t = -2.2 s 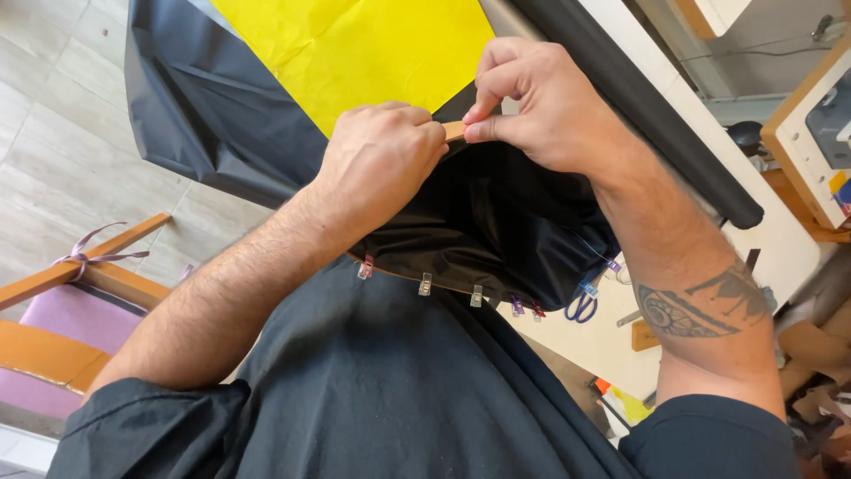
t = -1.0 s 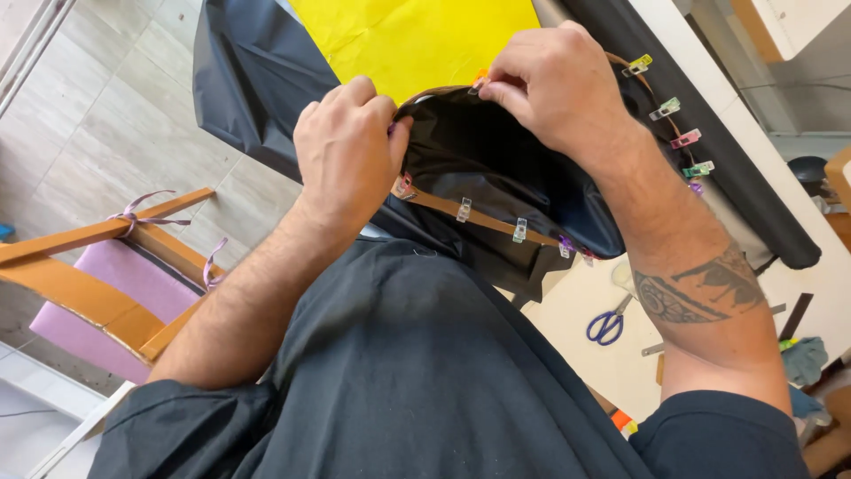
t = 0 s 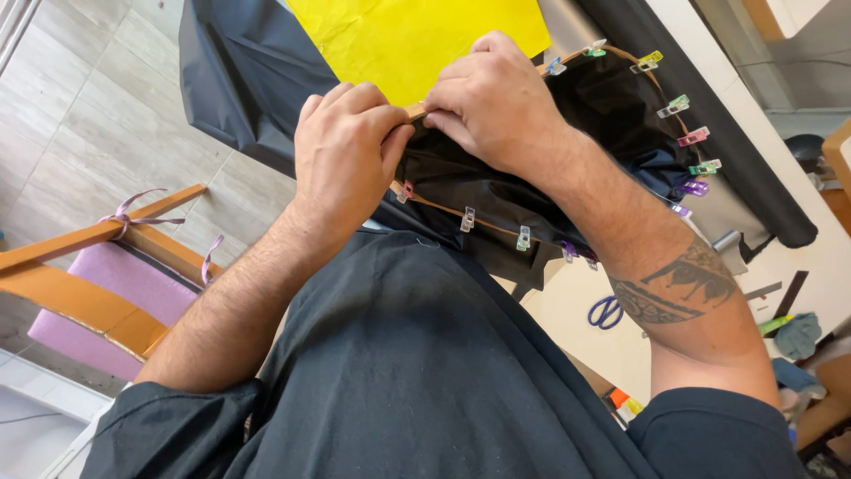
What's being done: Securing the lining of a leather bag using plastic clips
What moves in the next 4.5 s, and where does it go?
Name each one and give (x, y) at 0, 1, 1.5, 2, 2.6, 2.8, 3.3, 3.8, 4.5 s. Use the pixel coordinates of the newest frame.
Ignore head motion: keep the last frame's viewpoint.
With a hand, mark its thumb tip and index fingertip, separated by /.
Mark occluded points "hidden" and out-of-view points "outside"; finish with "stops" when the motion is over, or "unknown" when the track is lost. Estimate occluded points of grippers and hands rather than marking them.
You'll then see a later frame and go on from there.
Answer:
tan leather bag with black lining: (539, 166) (560, 145) (566, 143) (556, 149) (530, 164) (532, 164) (537, 165) (517, 161) (559, 154)
yellow plastic clip: hidden hidden hidden (823, 161) (462, 111) (439, 120) (437, 119) (421, 125) (421, 114)
left hand: (409, 124)/(403, 133) (409, 111)/(417, 120) (424, 109)/(416, 112) (412, 123)/(415, 130) (418, 125)/(415, 132) (417, 122)/(410, 136) (414, 131)/(409, 135) (411, 134)/(406, 133) (422, 119)/(389, 130)
right hand: (423, 116)/(443, 115) (591, 214)/(602, 220) (622, 226)/(612, 226) (822, 160)/(828, 153) (462, 96)/(467, 106) (434, 108)/(449, 111) (430, 100)/(449, 112) (497, 64)/(511, 19) (595, 258)/(619, 244)

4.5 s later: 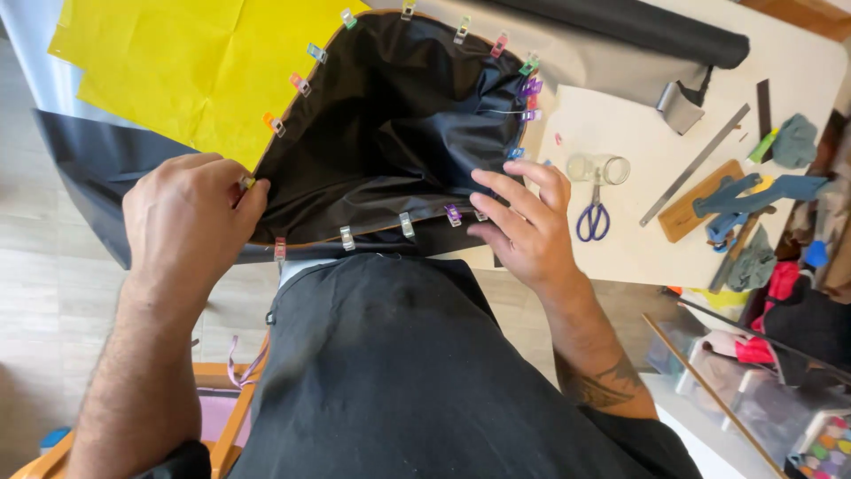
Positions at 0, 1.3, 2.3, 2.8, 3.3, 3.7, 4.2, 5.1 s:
tan leather bag with black lining: (399, 140) (415, 95) (395, 141) (384, 146) (397, 153) (396, 154) (400, 161) (398, 184)
yellow plastic clip: (247, 181) hidden (266, 58) (275, 119) (231, 82) (241, 117) (247, 124) (241, 147)
left hand: (252, 184)/(225, 212) (286, 93)/(282, 47) (203, 122)/outside (253, 180)/(199, 98) (199, 95)/(192, 100) (205, 120)/(200, 126) (424, 178)/(436, 169) (440, 180)/(440, 180)
right hand: (464, 222)/(475, 200) (523, 182)/(520, 167) (585, 182)/(591, 209) (546, 139)/(550, 142) (563, 173)/(557, 182) (555, 172)/(563, 179) (544, 174)/(548, 170) (550, 185)/(547, 189)

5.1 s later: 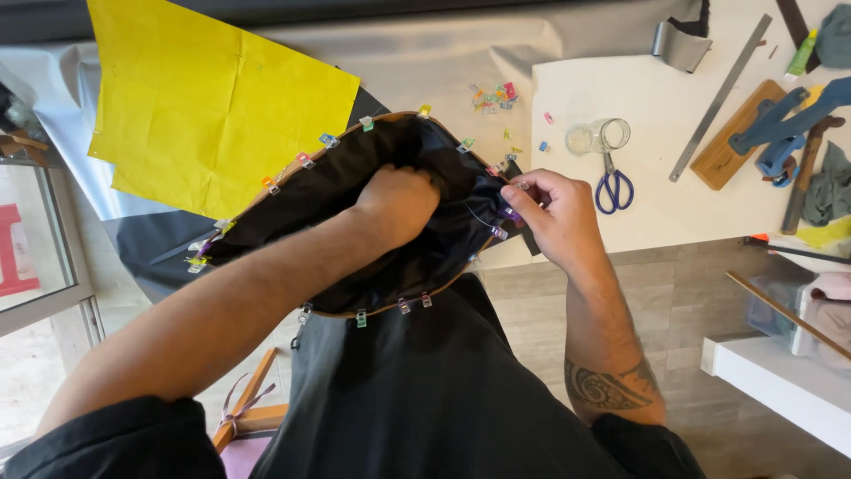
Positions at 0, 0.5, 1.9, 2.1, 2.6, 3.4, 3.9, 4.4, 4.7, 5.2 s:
tan leather bag with black lining: (372, 220) (370, 218) (376, 219) (381, 220) (391, 215) (355, 207) (362, 205) (353, 201) (350, 208) (316, 228)
yellow plastic clip: (223, 225) (229, 219) hidden hidden hidden (232, 197) (227, 207) (210, 198) (218, 200) (206, 207)
pink plastic clip: hidden hidden (547, 59) (474, 57) (394, 115) (387, 80) (402, 89) (376, 80) (366, 92) (326, 114)
yellow plastic clip: hidden hidden hidden hidden hidden hidden hidden hidden outside (238, 179)
left hand: (419, 202)/(421, 203) (400, 171)/(392, 172) (387, 120)/(363, 136) (382, 118)/(372, 120) (394, 105)/(376, 105) (246, 204)/(239, 189) (251, 203)/(234, 187) (223, 233)/(195, 186) (218, 223)/(193, 190) (193, 210)/(194, 198)
right hand: (508, 187)/(508, 191) (506, 176)/(507, 184) (548, 55)/(543, 57) (475, 53)/(473, 49) (407, 113)/(398, 110) (392, 82)/(379, 76) (560, 123)/(558, 112) (491, 127)/(498, 129) (536, 12)/outside (253, 166)/(239, 172)

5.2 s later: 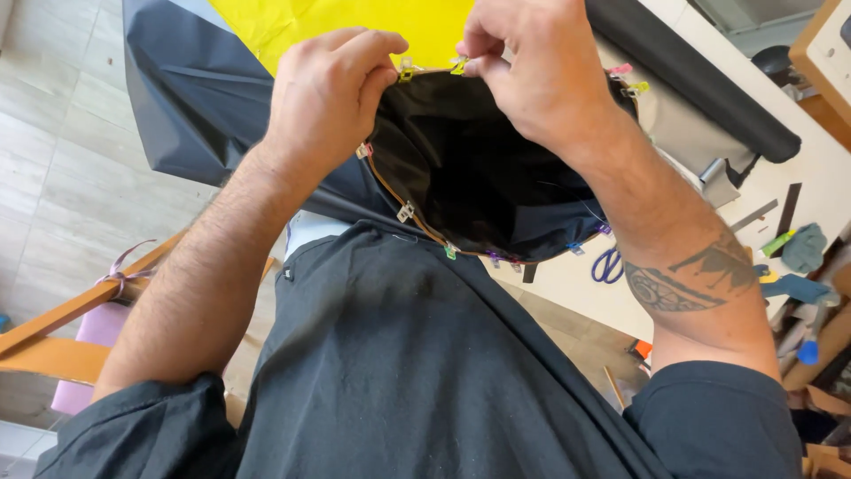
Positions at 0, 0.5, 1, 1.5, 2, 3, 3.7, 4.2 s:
tan leather bag with black lining: (499, 162) (494, 168) (507, 171) (507, 171) (486, 144) (525, 164) (491, 177) (499, 184)
yellow plastic clip: (406, 71) (404, 78) (403, 92) (409, 89) (401, 77) (415, 104) (358, 114) hidden
pink plastic clip: (620, 69) (612, 76) (616, 80) (618, 81) (625, 64) (628, 93) (587, 158) (597, 125)
yellow plastic clip: (459, 65) (422, 76) (422, 92) (427, 87) (422, 75) (434, 101) (378, 120) hidden
left hand: (391, 64)/(401, 53) (386, 72)/(396, 57) (371, 99)/(397, 80) (375, 131)/(356, 60) (350, 120)/(355, 47) (428, 190)/(421, 195) (348, 170)/(350, 175) (418, 131)/(397, 106)
right hand: (479, 62)/(475, 60) (430, 78)/(440, 59) (406, 172)/(398, 140) (406, 179)/(392, 148) (618, 178)/(620, 159) (662, 223)/(671, 214) (644, 227)/(640, 237) (616, 228)/(615, 236)

